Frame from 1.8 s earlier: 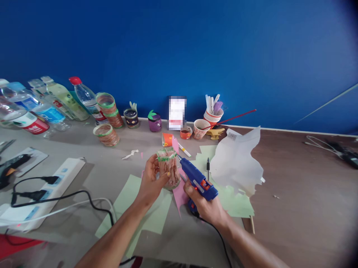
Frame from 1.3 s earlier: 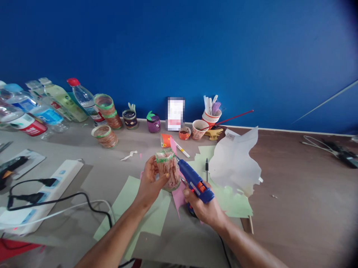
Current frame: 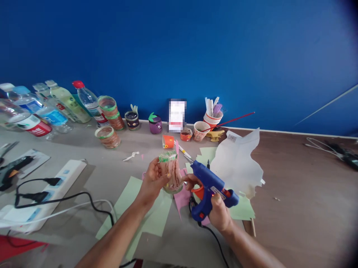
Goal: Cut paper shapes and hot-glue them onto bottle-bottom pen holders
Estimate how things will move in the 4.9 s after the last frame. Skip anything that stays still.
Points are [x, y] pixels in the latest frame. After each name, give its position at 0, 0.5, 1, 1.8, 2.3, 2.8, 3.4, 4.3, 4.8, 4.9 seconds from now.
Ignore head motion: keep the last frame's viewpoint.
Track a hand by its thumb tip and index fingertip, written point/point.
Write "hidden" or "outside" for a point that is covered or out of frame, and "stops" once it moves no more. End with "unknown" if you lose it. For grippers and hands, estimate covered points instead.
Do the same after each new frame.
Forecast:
bottle-bottom pen holder with pink paper shape: [171, 172] [173, 174] [175, 177] [175, 177] [177, 178] [178, 178] [177, 177] [178, 180] stops
blue hot glue gun: [210, 186] [213, 185] [217, 181] [214, 179] [211, 179] [207, 180] [204, 184] [206, 181] stops
left hand: [172, 173]/[165, 158] [174, 174]/[168, 159] [176, 178]/[169, 160] [177, 178]/[169, 161] [178, 179]/[171, 162] [179, 181]/[173, 165] [179, 181]/[174, 166] [179, 182]/[174, 166] [175, 178]/[175, 165] [176, 178]/[176, 165]
right hand: [213, 194]/[185, 190] [215, 197]/[186, 185] [214, 188]/[191, 176] [213, 187]/[191, 175] [208, 187]/[189, 177] [203, 189]/[186, 177] [199, 193]/[186, 180] [203, 190]/[185, 176] [206, 186]/[187, 176] [203, 185]/[186, 174]

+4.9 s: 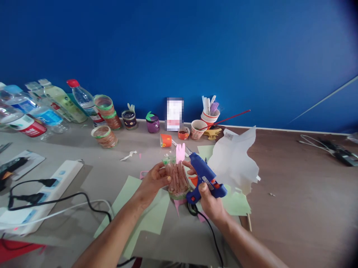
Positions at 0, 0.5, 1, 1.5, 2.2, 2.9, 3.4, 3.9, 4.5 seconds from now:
bottle-bottom pen holder with pink paper shape: [177, 178] [178, 180] [178, 180] [163, 164] [154, 168] [154, 172] stops
blue hot glue gun: [204, 176] [206, 171] [209, 167] [206, 176] [188, 169] [183, 165] [182, 166] [183, 166] [185, 166]
left hand: [173, 176]/[173, 164] [174, 179]/[175, 165] [170, 177]/[174, 165] [154, 163]/[159, 155] [140, 156]/[160, 157] [144, 155]/[161, 161] [146, 155]/[160, 162] stops
right hand: [200, 182]/[183, 173] [204, 176]/[190, 172] [213, 171]/[195, 172] [215, 180]/[193, 183] [188, 169]/[179, 185] [174, 166]/[178, 184] [173, 167]/[182, 185] [174, 166]/[178, 183] [176, 165]/[183, 184]

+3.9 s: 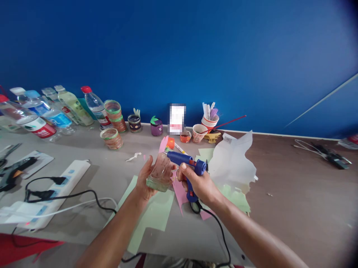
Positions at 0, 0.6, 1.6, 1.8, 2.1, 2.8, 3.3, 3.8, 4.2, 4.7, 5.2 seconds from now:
blue hot glue gun: [187, 163] [190, 163] [201, 166] [202, 166] [203, 168] [206, 173] [237, 183] [249, 188] [231, 173] [228, 178] [225, 178]
left hand: [153, 156]/[166, 161] [154, 156]/[168, 160] [153, 156]/[170, 161] [153, 156]/[170, 161] [153, 155]/[168, 160] [158, 158]/[160, 156] [160, 159]/[160, 157] [162, 160]/[161, 159] stops
right hand: [180, 162]/[183, 179] [182, 162]/[187, 180] [210, 160]/[188, 178] [211, 160]/[189, 180] [214, 163]/[193, 181] [208, 176]/[197, 179] [229, 190]/[224, 178] [254, 200]/[253, 184] [238, 184]/[236, 172] [236, 187]/[233, 177] [234, 188]/[231, 178]

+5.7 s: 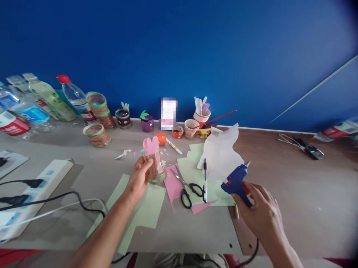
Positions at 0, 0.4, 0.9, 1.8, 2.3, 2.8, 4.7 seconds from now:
bottle-bottom pen holder with pink paper shape: [157, 166] [157, 167] [157, 167] [157, 168] [154, 166] [154, 164] [145, 156]
blue hot glue gun: [236, 182] [253, 185] [244, 194] [240, 198] [240, 198] [240, 198] hidden
left hand: [154, 159]/[154, 158] [155, 159]/[155, 158] [156, 159]/[156, 158] [156, 160]/[156, 160] [154, 159]/[153, 160] [152, 156]/[152, 158] [134, 161]/[149, 161]
right hand: [237, 193]/[241, 183] [247, 195]/[255, 191] [239, 202]/[246, 198] [257, 184]/[256, 175] [200, 109]/[200, 109] [196, 96]/[203, 103] unknown

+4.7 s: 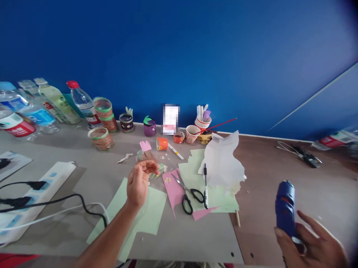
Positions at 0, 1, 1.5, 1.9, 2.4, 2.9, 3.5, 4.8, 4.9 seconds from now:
long translucent glue stick: hidden [174, 188] [189, 188] [226, 201] [187, 199] [184, 210] [196, 223] [191, 222] [187, 220]
left hand: [138, 165]/[152, 165] [166, 183]/[172, 169] [168, 183]/[173, 174] [173, 180]/[170, 175] [172, 179]/[168, 167] [171, 179]/[167, 165] [169, 181]/[166, 165] [162, 178]/[154, 162] [163, 178]/[156, 162]

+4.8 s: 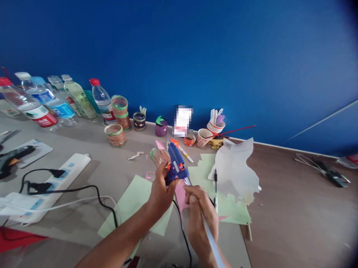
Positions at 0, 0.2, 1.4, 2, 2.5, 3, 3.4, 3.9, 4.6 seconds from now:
blue hot glue gun: [176, 164] [177, 164] [188, 173] [189, 174] [189, 175] [198, 172] [206, 169] [200, 169] [193, 171]
long translucent glue stick: [207, 229] [203, 226] [219, 224] [224, 224] [221, 224] [237, 215] [251, 206] [231, 227] [198, 223]
left hand: [173, 179]/[166, 162] [174, 179]/[168, 162] [183, 191]/[179, 179] [183, 191]/[180, 179] [184, 193]/[181, 180] [183, 192]/[185, 179] [173, 177]/[174, 176] [194, 208]/[200, 208] [198, 203]/[199, 211]
right hand: [194, 197]/[184, 191] [192, 197]/[181, 191] [198, 194]/[198, 199] [199, 190]/[197, 199] [188, 193]/[190, 183] unknown

